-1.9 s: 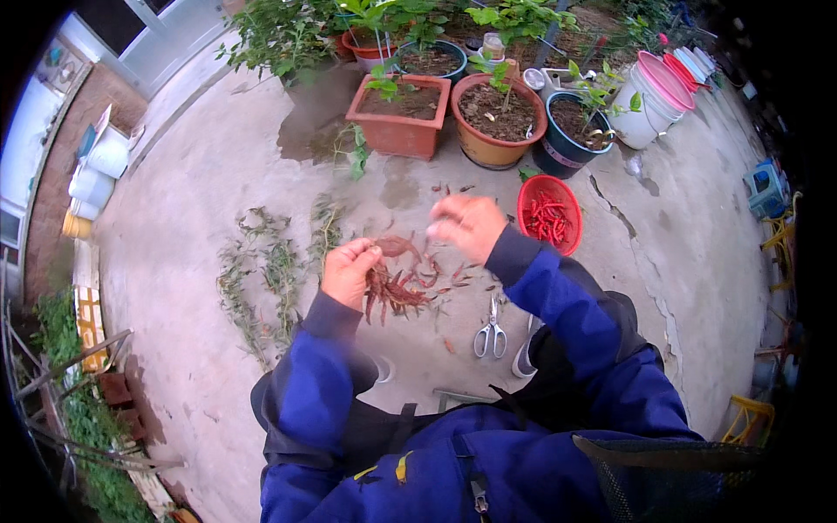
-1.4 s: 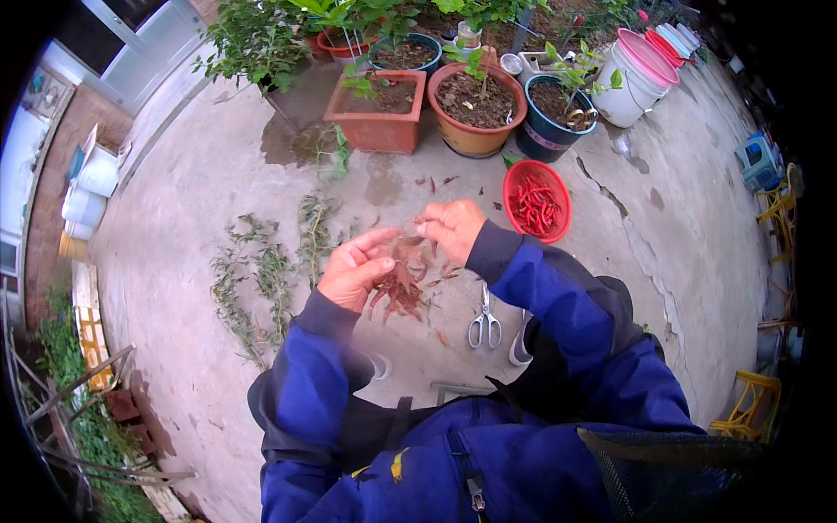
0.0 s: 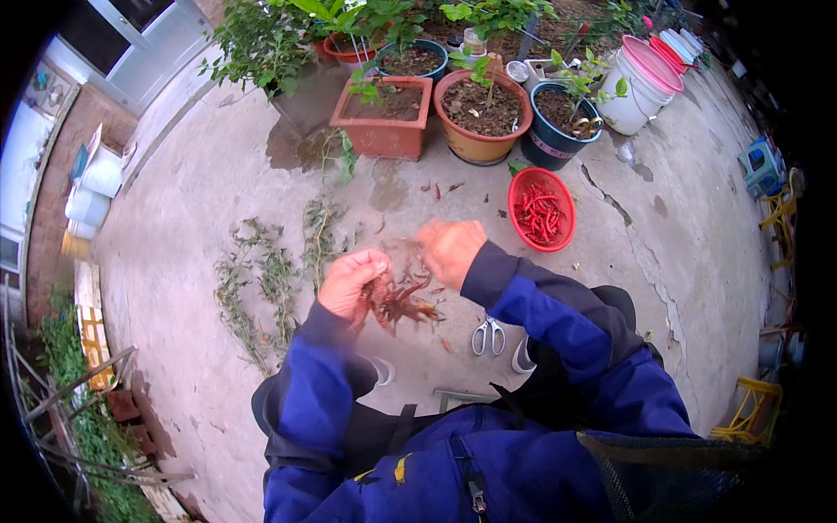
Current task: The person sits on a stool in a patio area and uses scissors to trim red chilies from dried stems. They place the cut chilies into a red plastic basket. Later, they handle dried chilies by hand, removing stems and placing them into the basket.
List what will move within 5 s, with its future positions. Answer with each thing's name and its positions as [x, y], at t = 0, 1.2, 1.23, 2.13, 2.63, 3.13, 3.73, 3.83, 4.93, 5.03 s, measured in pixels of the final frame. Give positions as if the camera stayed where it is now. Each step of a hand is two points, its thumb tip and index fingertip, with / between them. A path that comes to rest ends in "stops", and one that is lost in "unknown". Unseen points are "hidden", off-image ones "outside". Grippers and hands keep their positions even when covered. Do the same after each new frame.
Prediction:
bunch of dried red chilies: [392, 298] [405, 279] [407, 277] [386, 283] [315, 279] [295, 288] [391, 286] [399, 283] [281, 284] [300, 285]
dried red chili with pale end: hidden hidden hidden [427, 225] [465, 206] [452, 246] hidden hidden hidden hidden
left hand: [377, 260]/[382, 263] [379, 241]/[391, 232] [380, 241]/[391, 231] [379, 260]/[383, 268] [290, 255]/[290, 271] [269, 251]/[272, 267] [394, 256]/[402, 263] [400, 255]/[410, 262] [244, 240]/[258, 257] [270, 237]/[284, 249]
right hand: [435, 249]/[432, 243] [408, 277]/[399, 274] [412, 271]/[402, 267] [440, 222]/[435, 226] [476, 205]/[478, 210] [464, 224]/[460, 219] [413, 257]/[404, 249] [414, 264]/[403, 247] [472, 226]/[475, 224] [463, 222]/[465, 215]

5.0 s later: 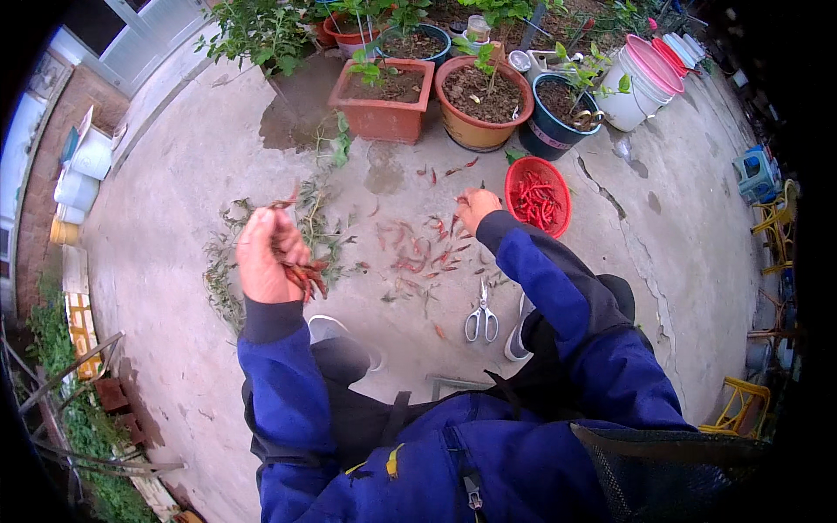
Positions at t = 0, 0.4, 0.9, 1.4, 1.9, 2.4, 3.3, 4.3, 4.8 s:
bunch of dried red chilies: [297, 264] [377, 281] [399, 273] [327, 257] [237, 261] [365, 266] [350, 261] [253, 249] [382, 272]
thin dried red chili: hidden hidden [418, 230] [472, 168] [498, 176] hidden hidden hidden hidden
dark red dried chili: hidden hidden hidden hidden hidden hidden [492, 170] [496, 221] hidden
curved red chili: hidden hidden hidden hidden hidden hidden [355, 203] [196, 232] [395, 218]
left hand: [267, 212]/[281, 226] [388, 244]/[397, 249] [412, 254]/[417, 245] [331, 235]/[340, 245] [201, 230]/[218, 230] [363, 242]/[381, 231] [349, 237]/[358, 236] [226, 220]/[239, 223] [388, 239]/[395, 252]
right hand: [462, 206]/[463, 199] [430, 226]/[427, 195] [437, 233]/[432, 222] [483, 176]/[482, 176] [499, 175]/[504, 177] [451, 197]/[448, 175] [496, 153]/[493, 156] [503, 205]/[508, 206] [432, 229]/[423, 211]

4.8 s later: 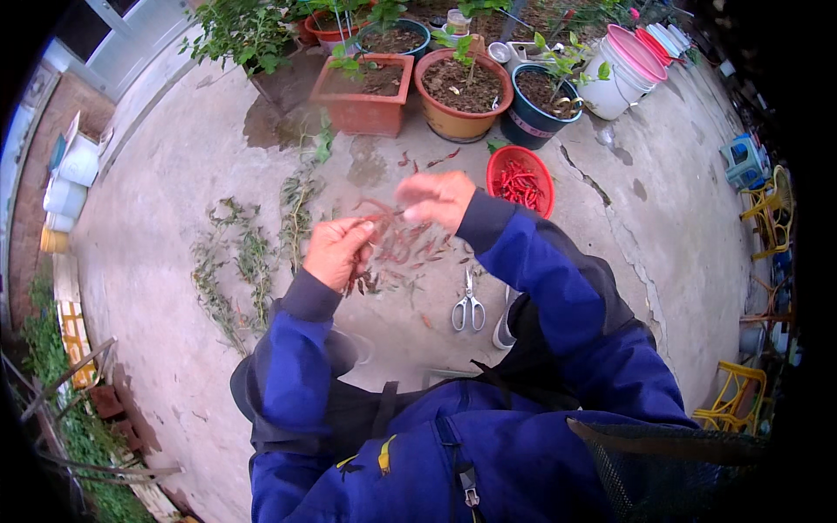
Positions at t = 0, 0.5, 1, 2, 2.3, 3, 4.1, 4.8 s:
bunch of dried red chilies: [362, 259] [384, 261] [346, 258] [381, 261] [385, 263] [365, 260] [310, 236] [310, 233]
curved red chili: [374, 205] [395, 218] [476, 141] hidden hidden hidden hidden hidden
bright red chili: hidden hidden hidden [386, 201] [408, 189] hidden hidden hidden
left hand: [367, 226]/[374, 239] [395, 243]/[402, 246] [350, 238]/[352, 242] [393, 249]/[397, 244] [394, 246]/[396, 256] [369, 238]/[375, 248] [292, 202]/[309, 202] [280, 207]/[291, 195]
right hand: [410, 215]/[402, 198] [406, 225]/[404, 223] [471, 155]/[471, 161] [405, 224]/[402, 217] [406, 208]/[404, 201] [407, 202]/[407, 208] [485, 170]/[484, 174] [430, 212]/[429, 201]

